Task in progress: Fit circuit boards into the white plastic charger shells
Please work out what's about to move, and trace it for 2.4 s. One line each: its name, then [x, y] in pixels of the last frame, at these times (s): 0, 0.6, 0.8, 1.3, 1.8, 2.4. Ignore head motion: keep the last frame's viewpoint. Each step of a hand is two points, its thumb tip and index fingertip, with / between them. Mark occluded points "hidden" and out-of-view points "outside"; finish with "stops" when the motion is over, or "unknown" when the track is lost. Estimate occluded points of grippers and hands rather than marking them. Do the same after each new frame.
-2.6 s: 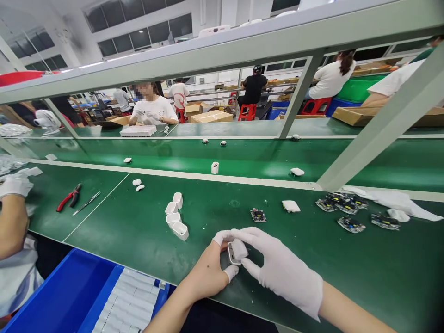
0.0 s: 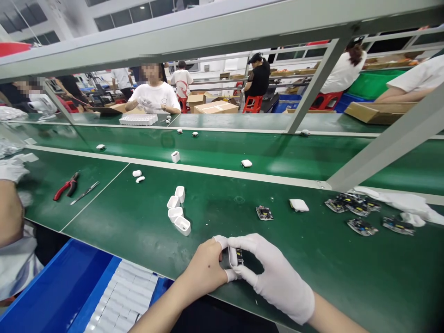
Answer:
white plastic charger shell: [232, 258] [232, 273] [231, 274] [232, 285] [237, 296] [247, 275]
left hand: [239, 271]/[234, 259] [251, 295]/[244, 266] [253, 304]/[240, 260] [251, 305]/[241, 273] outside/[241, 281] [254, 301]/[243, 255]
right hand: [240, 260]/[227, 241] [249, 275]/[234, 280] [240, 284]/[232, 275] [233, 286]/[241, 302] [241, 298]/[242, 300] [248, 259]/[239, 278]

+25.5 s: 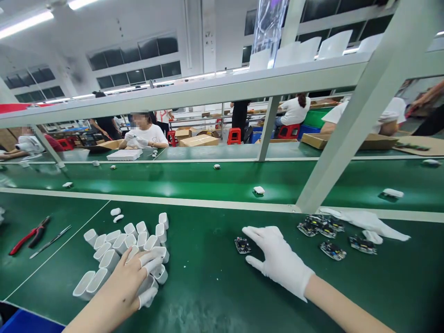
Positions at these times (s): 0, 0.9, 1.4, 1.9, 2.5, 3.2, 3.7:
circuit board with white cover: [243, 245] [254, 251] [243, 262] [252, 263] [241, 280] [222, 295] [219, 331]
white plastic charger shell: hidden [187, 254] [214, 280] [219, 289] stops
left hand: [148, 280]/[158, 271] [184, 265]/[187, 254] [212, 288]/[213, 260] [223, 307]/[214, 263] [245, 298]/[244, 266] [211, 281]/[223, 292] [217, 304]/outside
right hand: [251, 254]/[245, 233] [260, 242]/[238, 245] [242, 268]/[233, 243] [256, 254]/[249, 270] [253, 253]/[238, 285] [240, 319]/[226, 279] outside/[211, 300]

